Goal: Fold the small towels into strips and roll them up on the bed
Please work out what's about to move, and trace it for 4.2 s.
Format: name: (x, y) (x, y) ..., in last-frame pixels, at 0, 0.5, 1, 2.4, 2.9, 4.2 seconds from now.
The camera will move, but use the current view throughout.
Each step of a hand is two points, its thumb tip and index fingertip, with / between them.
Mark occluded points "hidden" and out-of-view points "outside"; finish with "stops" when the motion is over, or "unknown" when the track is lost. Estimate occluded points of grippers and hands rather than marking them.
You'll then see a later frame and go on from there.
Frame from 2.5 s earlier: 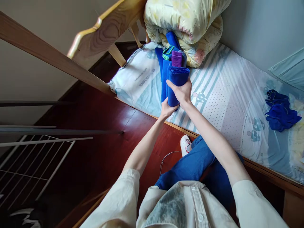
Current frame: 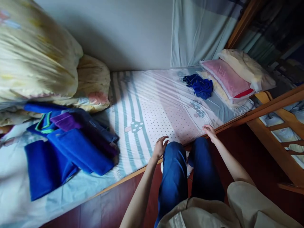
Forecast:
small blue towel: (204, 89) (204, 89) (203, 88) (217, 126) (218, 144) (215, 145)
left hand: (168, 139)/(169, 137) (175, 137)/(178, 132) (175, 138)/(179, 134) (196, 138)/(195, 137) (195, 130)/(191, 130) (181, 142)/(183, 141)
right hand: (202, 127)/(203, 126) (199, 103)/(197, 100) (193, 94)/(192, 91) (200, 140)/(198, 134) (189, 154)/(194, 141) (185, 147)/(183, 140)

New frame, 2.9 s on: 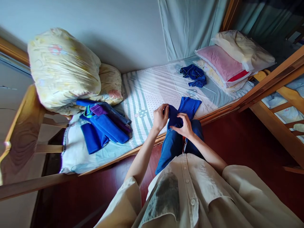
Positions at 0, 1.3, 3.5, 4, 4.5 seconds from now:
small blue towel: (183, 111) (176, 110) (141, 100) (151, 99) (157, 102)
left hand: (168, 104)/(169, 107) (158, 112)/(162, 113) (60, 83)/(57, 78) unknown
right hand: (170, 125)/(174, 116) (163, 117)/(165, 115) (221, 83)/(221, 81) (227, 81)/(224, 79) (216, 78)/(213, 78)

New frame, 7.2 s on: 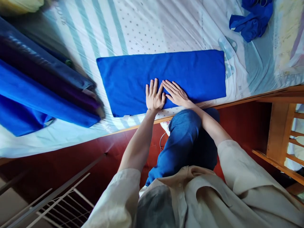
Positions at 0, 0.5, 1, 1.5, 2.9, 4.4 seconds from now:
small blue towel: (164, 79) (165, 82) (173, 80) (175, 82) (163, 86) (170, 84)
left hand: (167, 94)/(164, 83) (140, 95)/(132, 84) (160, 93)/(153, 83) (113, 72)/(99, 59) (137, 79)/(128, 68) (149, 121)/(142, 111)
right hand: (165, 96)/(159, 84) (206, 87)/(209, 74) (214, 86)/(216, 76) (215, 86)/(216, 76) (212, 63)/(216, 53) (211, 112)/(210, 104)

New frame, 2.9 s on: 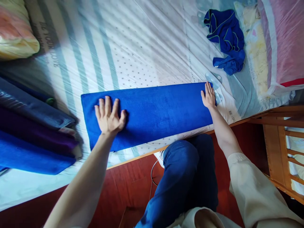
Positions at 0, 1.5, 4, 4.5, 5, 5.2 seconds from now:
small blue towel: (154, 114) (162, 112) (162, 109) (169, 111) (203, 73) (208, 60)
left hand: (125, 110)/(117, 99) (137, 154)/(129, 142) (163, 83)/(164, 80) (162, 65)/(161, 62) unknown
right hand: (202, 90)/(204, 81) (205, 138)/(203, 129) unknown

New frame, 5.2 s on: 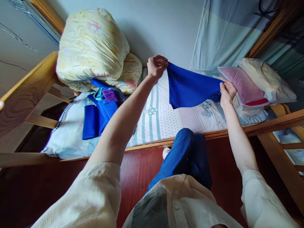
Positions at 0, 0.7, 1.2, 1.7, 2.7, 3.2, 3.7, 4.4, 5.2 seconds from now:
small blue towel: (190, 87) (188, 95) (184, 104) (175, 91) (174, 117) (174, 118) (174, 120) (174, 120) (173, 117)
left hand: (170, 61)/(167, 62) (161, 71)/(159, 71) (157, 84)/(155, 81) (154, 76)/(150, 76) (158, 132)/(157, 131) (162, 124)/(158, 125) (162, 108)/(161, 108) (162, 105)/(161, 104) (165, 103)/(163, 100)
right hand: (219, 79)/(220, 79) (218, 86)/(221, 86) (211, 96)/(215, 94) (197, 86)/(199, 88) (189, 129)/(193, 129) (188, 126)/(188, 124) (184, 110)/(184, 109) (186, 107)/(185, 105) (179, 104)/(179, 101)

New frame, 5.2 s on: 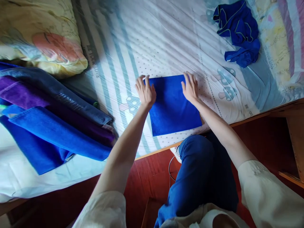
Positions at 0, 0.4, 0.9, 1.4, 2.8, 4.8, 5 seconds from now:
left hand: (154, 84)/(150, 76) (158, 87)/(150, 77) (171, 109)/(166, 98) (161, 135)/(156, 124) (155, 134)/(154, 135) (154, 128)/(153, 130) (153, 129)/(153, 130)
right hand: (180, 81)/(180, 73) (182, 85)/(184, 74) (182, 102)/(182, 89) (197, 123)/(195, 114) (203, 123)/(201, 120) (197, 119)/(205, 122) (197, 119)/(205, 122)

